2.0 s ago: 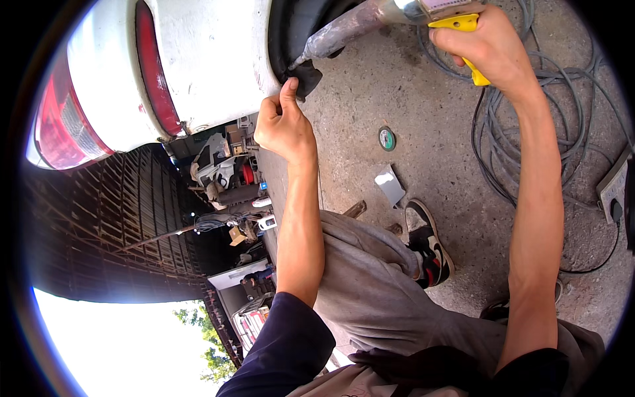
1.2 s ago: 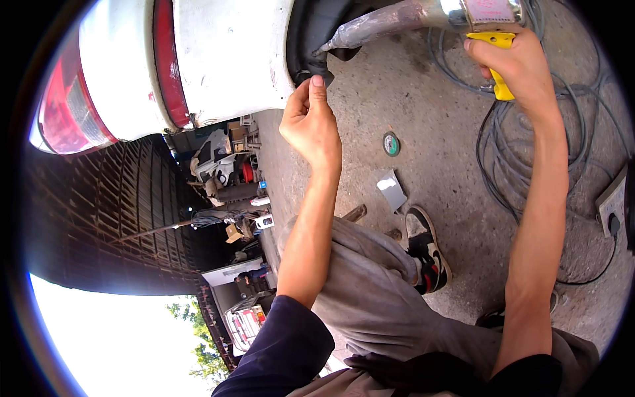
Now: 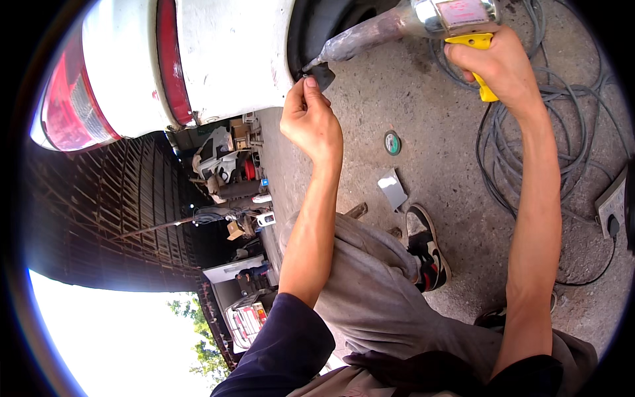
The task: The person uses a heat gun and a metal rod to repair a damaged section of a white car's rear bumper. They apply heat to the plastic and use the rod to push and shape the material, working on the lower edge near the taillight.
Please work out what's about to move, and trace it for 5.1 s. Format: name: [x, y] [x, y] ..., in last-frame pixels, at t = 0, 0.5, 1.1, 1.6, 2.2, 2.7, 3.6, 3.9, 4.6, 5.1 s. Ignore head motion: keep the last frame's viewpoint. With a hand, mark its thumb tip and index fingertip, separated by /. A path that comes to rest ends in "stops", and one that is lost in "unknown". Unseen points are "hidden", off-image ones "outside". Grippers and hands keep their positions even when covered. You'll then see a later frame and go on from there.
metal heat gun with yellow handle: [429, 19] [429, 18] [431, 18] [462, 51] [449, 115] [435, 113] [432, 115] [431, 115] [426, 121] [420, 129]
left hand: [310, 78]/[316, 80] [310, 76]/[316, 78] [310, 75]/[315, 75] [365, 129]/[347, 157] [288, 172]/[269, 200] [289, 175]/[273, 202] [293, 174]/[276, 200] [294, 173]/[278, 200] [297, 171]/[281, 198] [286, 152]/[289, 185]
right hand: [449, 49]/[453, 53] [450, 48]/[455, 53] [450, 48]/[456, 54] [471, 85]/[469, 86] [440, 142]/[441, 140] [425, 141]/[428, 137] [422, 143]/[423, 138] [420, 143]/[421, 139] [413, 149]/[416, 147] [407, 156]/[410, 157]

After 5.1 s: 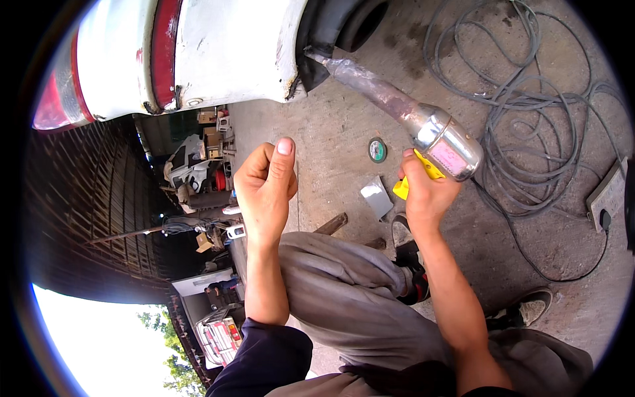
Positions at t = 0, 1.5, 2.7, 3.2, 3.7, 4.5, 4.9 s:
metal heat gun with yellow handle: [427, 126] [517, 100] [468, 77] [461, 72] [458, 63] [455, 58] [449, 50]
left hand: [283, 138]/[282, 178] [312, 43]/[325, 39] [280, 245]/[276, 245] [284, 229]/[282, 228] [290, 228]/[287, 227] [293, 226]/[290, 224] [264, 185]/[265, 189]
right hand: [412, 154]/[414, 155] [500, 126]/[500, 128] [466, 108]/[467, 107] [461, 105]/[462, 100] [458, 96]/[459, 93] [455, 94]/[457, 90] [454, 81]/[454, 83]

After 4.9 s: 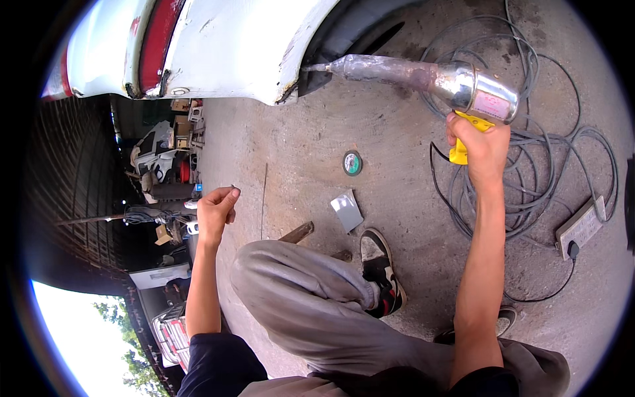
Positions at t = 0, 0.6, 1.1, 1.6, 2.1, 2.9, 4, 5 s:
metal heat gun with yellow handle: [454, 84] [448, 61] [464, 48] [417, 30] [438, 33] [442, 27] [438, 4] outside
short black plastic welding rod piece: [233, 187] [309, 201] [313, 199] [308, 195] [309, 193] stops
left hand: [237, 191]/[237, 194] [309, 209]/[302, 205] [313, 207]/[308, 204] [310, 203]/[304, 200] [311, 202]/[305, 199] stops
right hand: [453, 115]/[452, 116] [460, 96]/[459, 87] [487, 80]/[483, 47] [460, 66]/[465, 45] [482, 72]/[476, 53] [490, 59]/[487, 50] [475, 32]/[482, 38] [464, 27]/[474, 33]

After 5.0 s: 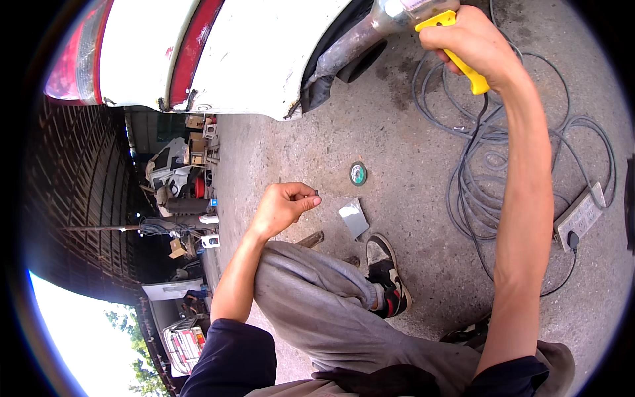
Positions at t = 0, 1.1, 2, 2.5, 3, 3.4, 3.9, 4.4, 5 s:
metal heat gun with yellow handle: [397, 15] [392, 21] [383, 39] [431, 125] [339, 188] [332, 189] [330, 190] [329, 188] [319, 189]
short black plastic welding rod piece: [316, 193] [314, 193] [313, 194] [283, 183] [277, 196] [280, 192] [280, 192] [283, 191] hidden
left hand: [319, 201]/[313, 201] [316, 201]/[311, 200] [315, 201]/[310, 200] [288, 192]/[285, 194] [280, 200]/[278, 205] [282, 197]/[280, 200] stops
right hand: [424, 39]/[433, 43] [423, 40]/[433, 48] [416, 61]/[424, 62] [429, 158]/[438, 141] [341, 212]/[363, 194] [337, 214]/[356, 204] [328, 218]/[349, 206] [330, 214]/[350, 205] [328, 213]/[346, 209]

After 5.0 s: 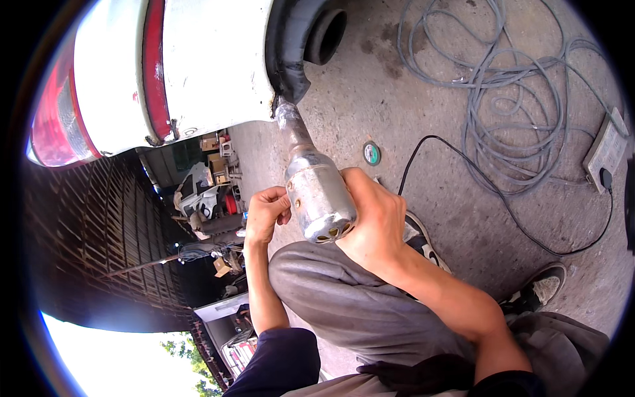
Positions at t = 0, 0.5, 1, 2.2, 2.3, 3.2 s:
right hand: [329, 202]/[345, 193] [332, 198]/[346, 193] [333, 202]/[347, 196] [331, 199]/[348, 193] [330, 200]/[347, 195] [334, 192]/[349, 179]

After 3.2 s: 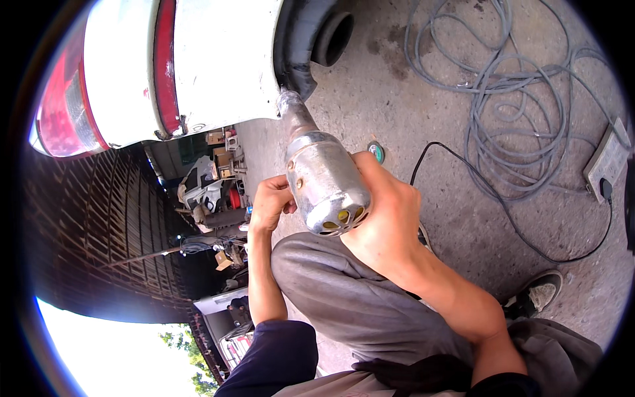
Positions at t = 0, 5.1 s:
metal heat gun with yellow handle: [319, 167] [305, 167]
right hand: [336, 191]/[351, 179] [328, 210]/[344, 187]

